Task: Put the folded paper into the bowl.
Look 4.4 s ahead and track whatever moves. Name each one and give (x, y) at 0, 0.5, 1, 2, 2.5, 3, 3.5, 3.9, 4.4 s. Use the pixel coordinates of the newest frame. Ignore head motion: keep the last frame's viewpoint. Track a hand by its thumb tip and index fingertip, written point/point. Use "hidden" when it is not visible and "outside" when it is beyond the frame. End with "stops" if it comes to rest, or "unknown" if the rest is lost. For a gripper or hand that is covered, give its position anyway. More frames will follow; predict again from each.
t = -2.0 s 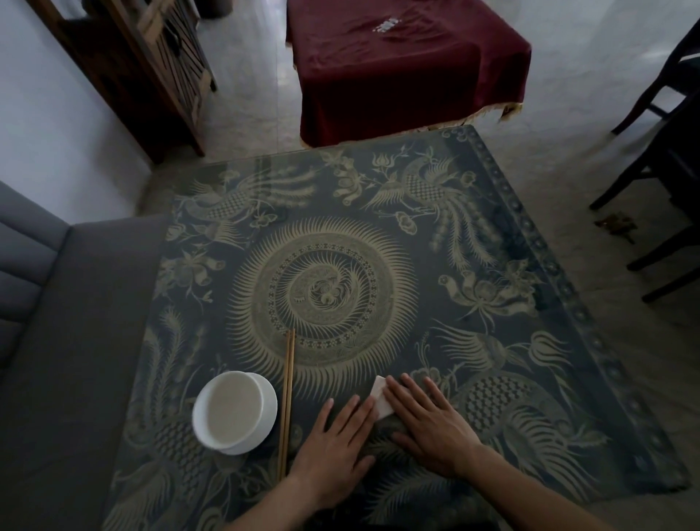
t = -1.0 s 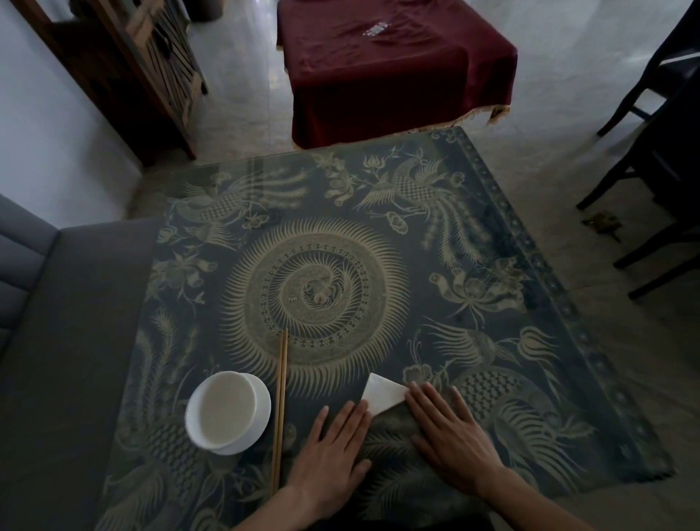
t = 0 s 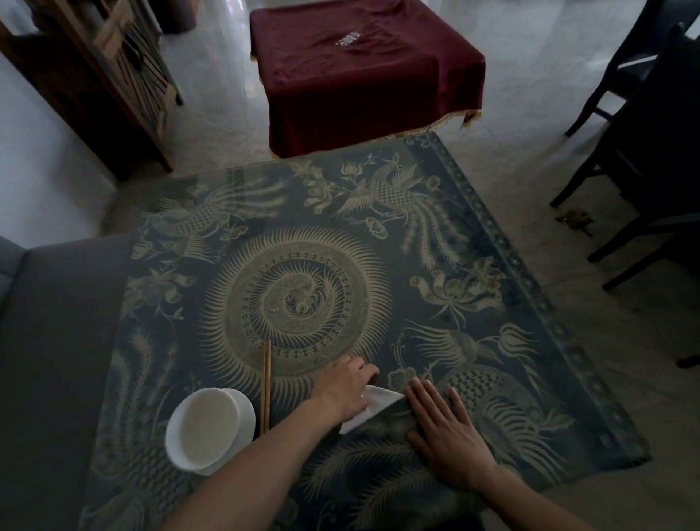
white folded paper napkin: (372, 405) (368, 420) (365, 421) (365, 431) (365, 431) (359, 425) (366, 429) stops
left hand: (367, 392)/(374, 369) (358, 403)/(356, 397) (358, 410)/(360, 403) (344, 412)/(351, 414) (356, 418)/(351, 414) (344, 435)/(347, 420) (348, 473)/(356, 428) (355, 478)/(363, 427) (341, 456)/(346, 415)
right hand: (412, 433)/(415, 392) (381, 411)/(390, 371) (373, 416)/(380, 385) (380, 420)/(378, 419) (372, 436)/(377, 417) (375, 470)/(364, 431) (381, 482)/(366, 441) (383, 482)/(366, 440) (388, 485)/(367, 444)

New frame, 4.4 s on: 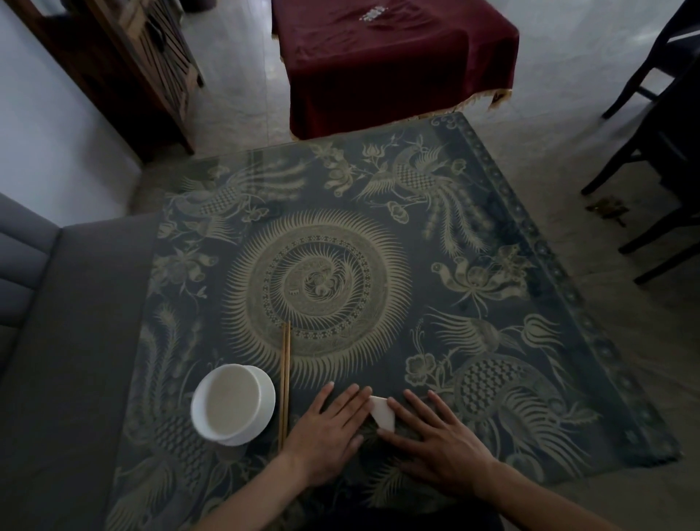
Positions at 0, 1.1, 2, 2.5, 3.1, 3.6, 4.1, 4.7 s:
white folded paper napkin: (383, 413) (383, 414) (381, 415) (381, 419) (375, 400) (374, 347) (322, 355) (303, 379)
left hand: (358, 436)/(363, 397) (369, 455)/(385, 414) (364, 412)/(358, 385) (376, 403)/(362, 394) (365, 386)/(361, 371) (368, 345)/(367, 339) (318, 351)/(315, 346) (289, 365)/(291, 351)
right hand: (403, 467)/(383, 426) (414, 465)/(390, 430) (393, 422)/(389, 397) (379, 409)/(383, 390) (383, 395)/(387, 393) (380, 348)/(382, 344) (335, 353)/(337, 348) (315, 380)/(313, 376)

